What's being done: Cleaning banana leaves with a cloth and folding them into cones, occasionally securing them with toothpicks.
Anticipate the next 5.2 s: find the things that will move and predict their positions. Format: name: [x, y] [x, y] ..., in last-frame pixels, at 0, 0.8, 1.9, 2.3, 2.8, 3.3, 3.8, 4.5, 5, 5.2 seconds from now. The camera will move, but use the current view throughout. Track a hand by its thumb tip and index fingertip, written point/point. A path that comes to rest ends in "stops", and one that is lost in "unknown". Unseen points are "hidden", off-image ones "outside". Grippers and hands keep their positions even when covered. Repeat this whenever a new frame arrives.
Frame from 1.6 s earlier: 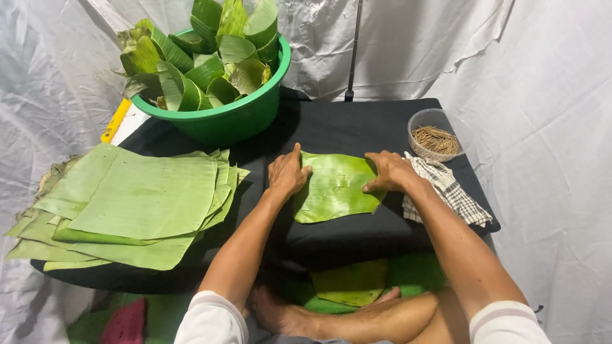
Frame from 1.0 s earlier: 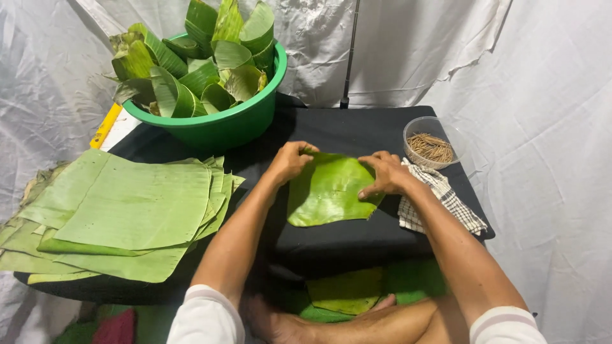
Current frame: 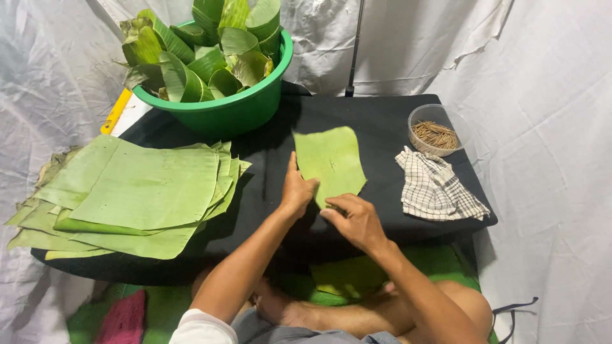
banana leaf piece: [330, 166] [339, 183] [332, 189] [329, 194] [329, 185] [334, 191] [343, 199] [347, 168] [341, 183] [340, 190]
left hand: [317, 183]/[289, 154] [316, 180]/[319, 166] [312, 159]/[307, 149] [318, 176]/[331, 168] [315, 168]/[324, 161] [314, 186]/[327, 166] [330, 195]/[335, 196] [350, 214]/[337, 170] [330, 188]/[304, 127] [336, 188]/[330, 134]
right hand: [323, 211]/[326, 203] [368, 185]/[371, 176] [365, 183]/[351, 180] [363, 186]/[348, 183] [357, 180]/[359, 178] [362, 189]/[362, 199] [374, 194]/[379, 205] [350, 187]/[357, 166] [361, 193]/[348, 195] [353, 195]/[344, 181]

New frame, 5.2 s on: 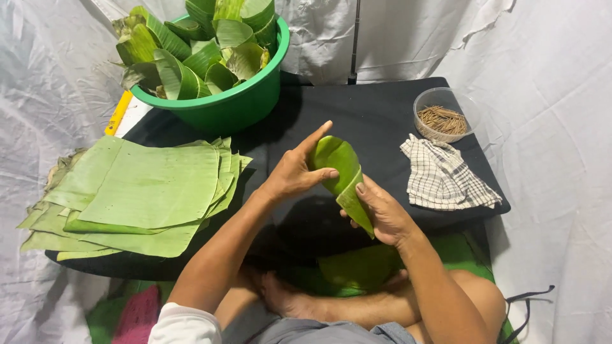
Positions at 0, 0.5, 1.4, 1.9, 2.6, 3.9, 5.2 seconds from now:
banana leaf piece: [344, 180] [340, 175] [323, 164] [323, 170] [328, 158] [309, 148] [379, 111]
white checkered cloth: [445, 177] [445, 177] [445, 177] [445, 177] [380, 165] [394, 150] [426, 140]
left hand: [340, 178]/[331, 122] [351, 186]/[331, 132] [321, 165]/[294, 134] [321, 180]/[298, 142] [337, 169]/[324, 156] [319, 151]/[302, 142] [389, 114]/[372, 108]
right hand: [358, 184]/[349, 170] [350, 182]/[357, 162] [354, 183]/[354, 169] [352, 191]/[353, 173] [387, 157]/[383, 153] [397, 178]/[390, 165] [433, 123]/[431, 118]

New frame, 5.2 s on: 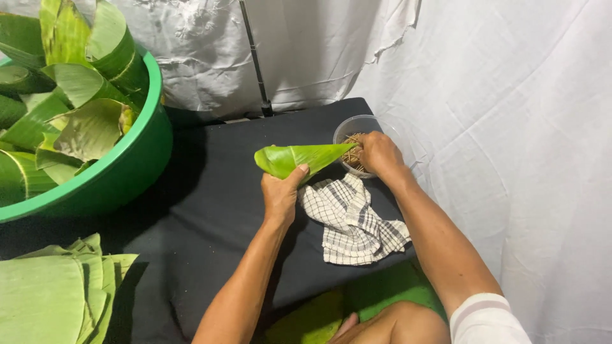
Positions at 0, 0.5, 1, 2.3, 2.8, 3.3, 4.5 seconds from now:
left hand: [309, 163]/[290, 154] [301, 163]/[283, 154] [306, 164]/[287, 152] [304, 167]/[266, 139] [307, 167]/[260, 142] [296, 161]/[275, 150] [303, 165]/[281, 149]
right hand: [362, 155]/[360, 149] [364, 153]/[363, 153] [377, 141]/[372, 130] [314, 169]/[312, 166] [312, 167]/[311, 164] [310, 171]/[310, 165] [311, 167]/[319, 163]

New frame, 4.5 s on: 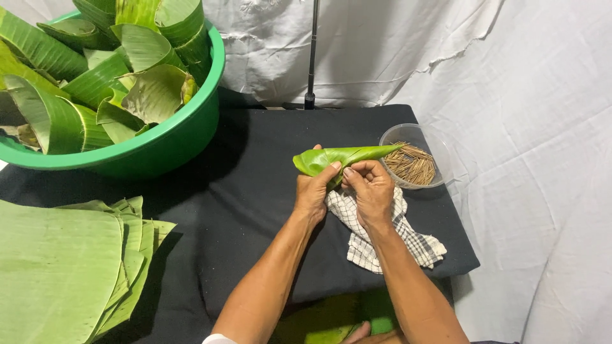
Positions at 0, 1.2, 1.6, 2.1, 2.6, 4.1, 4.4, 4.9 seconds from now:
banana leaf piece: [338, 161] [327, 153] [330, 149] [312, 135] [329, 164] [329, 174] [323, 170] [322, 172]
left hand: [340, 166]/[318, 147] [291, 145]/[256, 125] [300, 149]/[269, 121] [316, 152]/[310, 137] [321, 169]/[323, 152] [310, 151]/[302, 145] [301, 145]/[296, 147] [310, 149]/[298, 145]
right hand: [347, 169]/[355, 166] [365, 160]/[368, 157] [369, 159]/[371, 158] [327, 183]/[337, 173] [342, 172]/[352, 152] [347, 177]/[340, 165] [350, 171]/[352, 160] [354, 178]/[349, 166]

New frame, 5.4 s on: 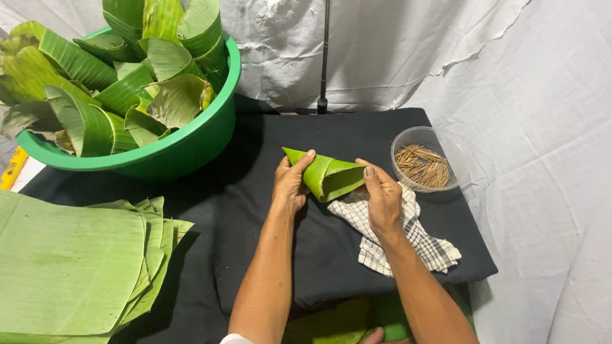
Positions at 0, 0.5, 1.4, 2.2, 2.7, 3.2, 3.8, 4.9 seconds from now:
banana leaf piece: [327, 174] [330, 174] [325, 178] [334, 180] [336, 178] [335, 186] [333, 179] [331, 176]
left hand: [313, 152]/[302, 153] [307, 146]/[306, 151] [306, 143]/[304, 144] [319, 154]/[313, 141] [319, 156]/[311, 133] [323, 154]/[311, 140] [317, 155]/[308, 137] [318, 153]/[309, 136]
right hand: [368, 169]/[359, 160] [356, 175]/[357, 163] [341, 182]/[347, 164] [351, 177]/[352, 169] [342, 181]/[348, 163] [357, 172]/[352, 167] [356, 177]/[352, 168] [358, 181]/[352, 168]

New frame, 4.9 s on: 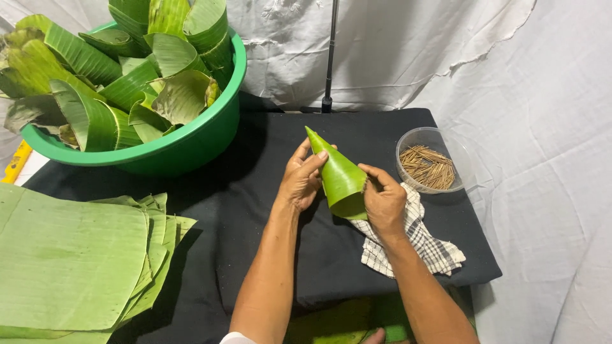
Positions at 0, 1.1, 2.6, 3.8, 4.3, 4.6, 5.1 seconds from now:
banana leaf piece: [338, 176] [329, 169] [336, 177] [337, 177] [333, 175] [331, 171] [328, 229]
left hand: [326, 153]/[317, 135] [309, 147]/[300, 140] [323, 150]/[316, 140] [323, 150]/[318, 143] [318, 149]/[313, 144] [312, 146]/[301, 139] [303, 212]/[297, 205]
right hand: [365, 182]/[360, 169] [366, 176]/[367, 168] [346, 188]/[354, 169] [350, 189]/[352, 180] [361, 182]/[350, 175] [367, 186]/[366, 175] [303, 271]/[340, 213]

